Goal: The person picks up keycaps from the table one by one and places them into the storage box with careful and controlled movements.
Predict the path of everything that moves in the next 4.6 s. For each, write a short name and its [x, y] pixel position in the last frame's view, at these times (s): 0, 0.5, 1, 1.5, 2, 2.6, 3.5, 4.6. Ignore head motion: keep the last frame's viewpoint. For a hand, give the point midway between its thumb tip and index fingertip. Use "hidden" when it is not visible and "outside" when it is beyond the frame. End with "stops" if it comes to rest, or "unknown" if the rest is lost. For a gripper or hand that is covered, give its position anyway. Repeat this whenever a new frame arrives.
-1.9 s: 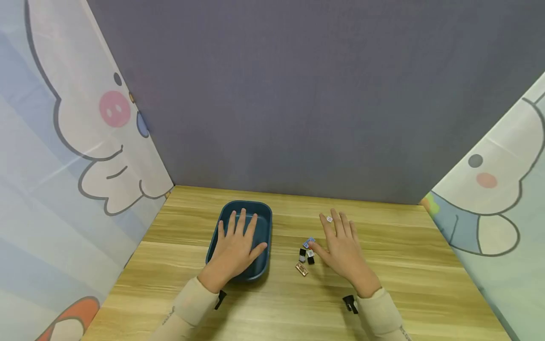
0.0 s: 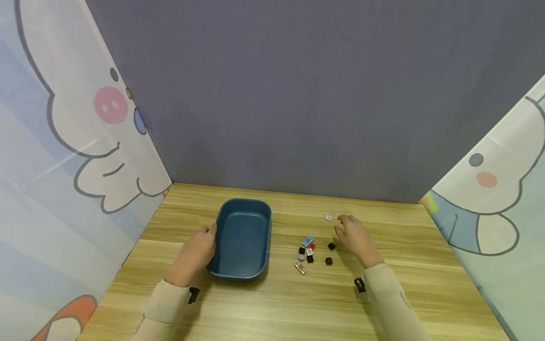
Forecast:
small white keycap: [329, 218] [329, 218] [329, 217] [329, 218] [319, 215] [301, 213] [264, 216] [263, 226]
right hand: [340, 227] [337, 223] [334, 224] [333, 224] [323, 221] [302, 219] [265, 222] [264, 221]

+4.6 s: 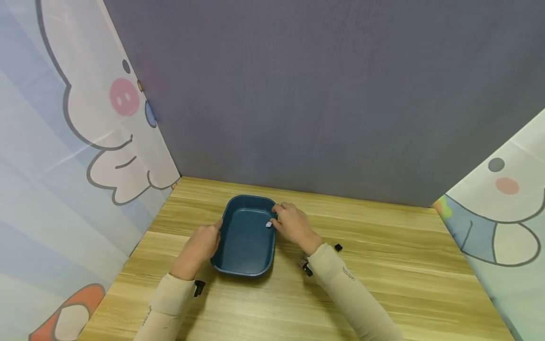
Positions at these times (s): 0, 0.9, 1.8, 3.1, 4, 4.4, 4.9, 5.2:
long blue keycap: [314, 242] [314, 242] [314, 241] [310, 233] [279, 219] [257, 222] [251, 237] [251, 237]
right hand: [270, 219] [309, 229] [319, 241] [315, 238] [283, 225] [261, 228] stops

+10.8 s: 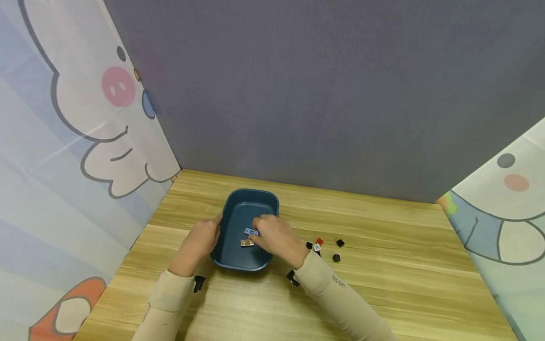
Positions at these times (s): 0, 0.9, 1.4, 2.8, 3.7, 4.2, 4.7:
white keycap with printed symbol: [317, 247] hidden hidden [316, 246] [305, 234] [283, 224] [266, 226]
right hand: [250, 238] [279, 239] [308, 240] [320, 252] [306, 240] [284, 229] [267, 230]

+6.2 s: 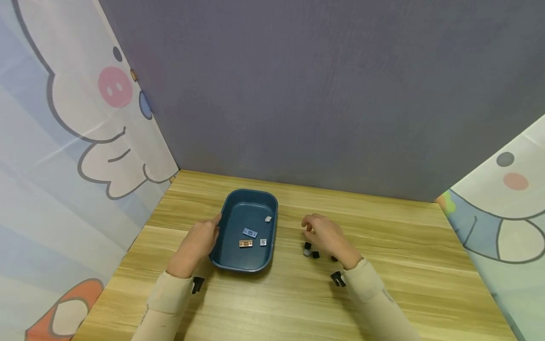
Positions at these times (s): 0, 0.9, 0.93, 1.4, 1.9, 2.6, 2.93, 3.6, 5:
red keycap: hidden [319, 240] [319, 240] [319, 240] [316, 237] [289, 223] [273, 220] [264, 234] [264, 234]
right hand: [302, 234] [323, 249] [323, 249] [323, 250] [320, 247] [290, 231] [275, 227] [265, 222] [314, 247]

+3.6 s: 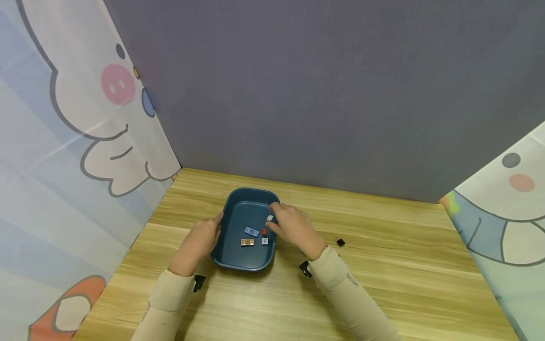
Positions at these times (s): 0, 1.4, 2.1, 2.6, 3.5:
black keycap: [317, 255] [317, 255] [318, 254] [318, 255] [297, 239]
right hand: [266, 221] [316, 246] [323, 262] [322, 263] [299, 246]

